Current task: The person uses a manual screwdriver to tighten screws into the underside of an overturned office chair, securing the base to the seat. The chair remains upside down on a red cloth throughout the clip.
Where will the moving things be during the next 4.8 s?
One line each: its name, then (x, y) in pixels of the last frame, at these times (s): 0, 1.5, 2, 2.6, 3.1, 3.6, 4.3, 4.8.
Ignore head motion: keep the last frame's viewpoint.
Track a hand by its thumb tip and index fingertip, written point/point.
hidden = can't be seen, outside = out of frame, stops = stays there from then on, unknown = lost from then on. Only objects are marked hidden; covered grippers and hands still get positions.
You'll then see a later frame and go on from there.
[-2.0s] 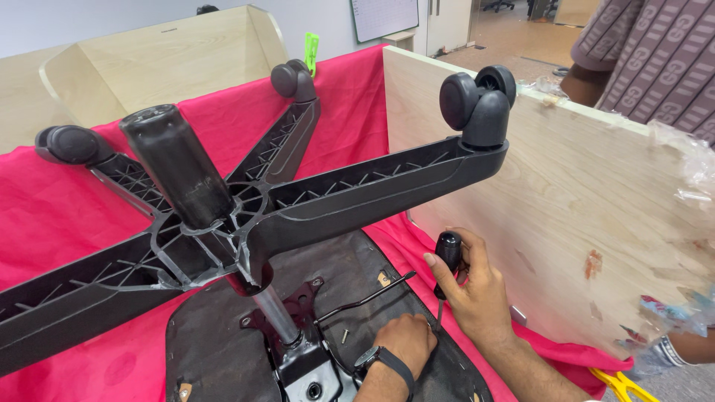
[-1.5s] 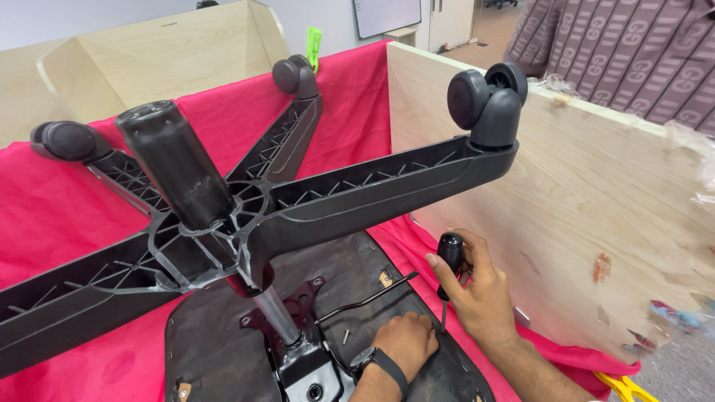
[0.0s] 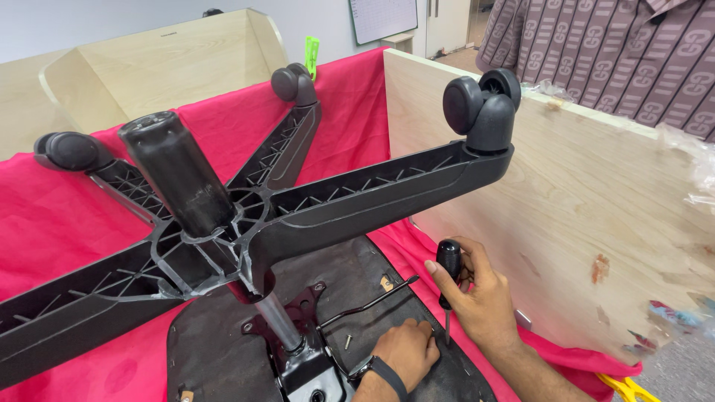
black-handled screwdriver: (448, 276) (445, 330) (455, 330) (455, 331) (453, 328) (451, 328) (399, 330) (390, 327)
left hand: (434, 340)/(423, 339) (421, 346)/(425, 345) (429, 344)/(427, 331) (441, 344)/(427, 334) (438, 336)/(423, 332) (434, 341)/(420, 335) (413, 319)/(399, 320) (403, 348)/(386, 306)
right hand: (429, 265)/(448, 241) (429, 315)/(449, 304) (439, 312)/(459, 303) (436, 313)/(460, 303) (436, 311)/(458, 302) (437, 322)/(453, 302) (423, 315)/(421, 301) (420, 339)/(438, 333)

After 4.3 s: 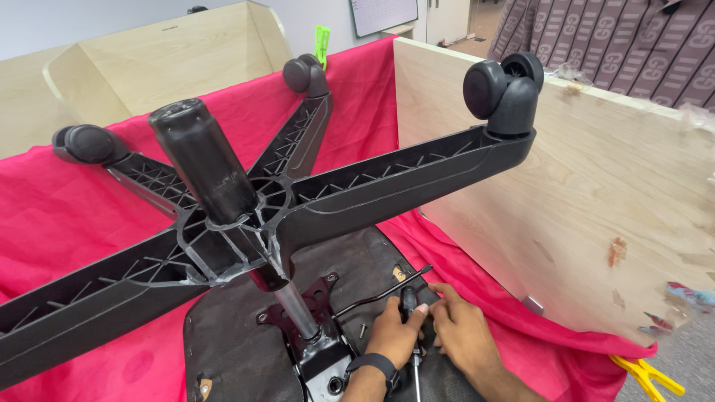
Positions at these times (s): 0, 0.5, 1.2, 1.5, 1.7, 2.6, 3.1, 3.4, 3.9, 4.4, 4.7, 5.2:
black-handled screwdriver: (410, 318) (401, 314) (412, 317) (412, 316) (411, 317) (406, 321) (403, 322) (396, 323) (400, 327) (404, 311) (432, 281) (461, 278)
left hand: (424, 307)/(409, 308) (415, 335)/(397, 295) (449, 373)/(417, 305) (447, 370)/(419, 304) (447, 369)/(417, 303) (424, 359)/(419, 312) (425, 354)/(417, 315) (401, 359)/(409, 302) (402, 345)/(384, 301) (405, 318)/(400, 295) (444, 313)/(416, 266) (448, 343)/(442, 325)
right hand: (435, 303)/(431, 289) (431, 326)/(448, 321) (427, 320)/(449, 314) (436, 319)/(445, 319) (432, 317)/(435, 306) (430, 317)/(439, 321) (430, 323)/(444, 323) (426, 315)/(443, 324) (431, 331)/(441, 327) (428, 295)/(437, 303) (421, 279)/(443, 269) (448, 274)/(474, 265)

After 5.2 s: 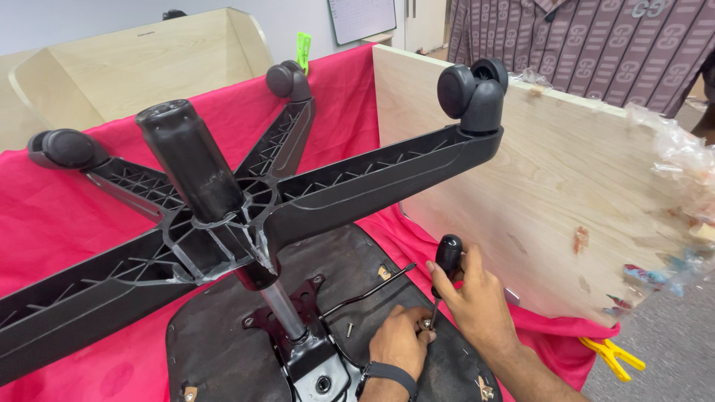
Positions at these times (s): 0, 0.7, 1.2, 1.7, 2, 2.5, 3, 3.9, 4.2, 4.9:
black-handled screwdriver: (444, 270) (441, 264) (433, 256) (441, 263) (431, 264) (440, 265) (438, 266) (459, 320) stops
left hand: (433, 334)/(428, 317) (430, 325)/(423, 315) (431, 326)/(423, 319) (421, 326)/(419, 316) (422, 326)/(423, 315) (430, 326)/(428, 318) (428, 325)/(425, 318) (433, 318)/(422, 317) (433, 316)/(425, 322) (428, 327)/(421, 313)
right hand: (431, 266)/(456, 257) (430, 264)/(453, 244) (417, 263)/(437, 243) (425, 257)/(433, 248) (406, 260)/(427, 248) (422, 262)/(431, 247) (411, 252)/(434, 257) (432, 298)/(440, 306) stops

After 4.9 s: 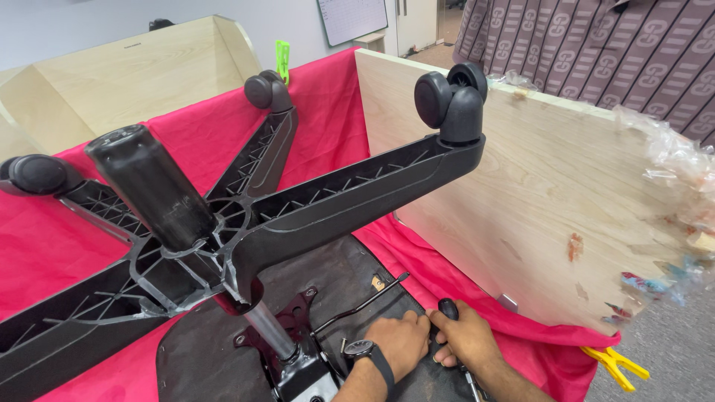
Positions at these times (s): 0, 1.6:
black-handled screwdriver: (456, 333) (345, 382)
right hand: (433, 311)/(439, 318) (308, 349)/(317, 355)

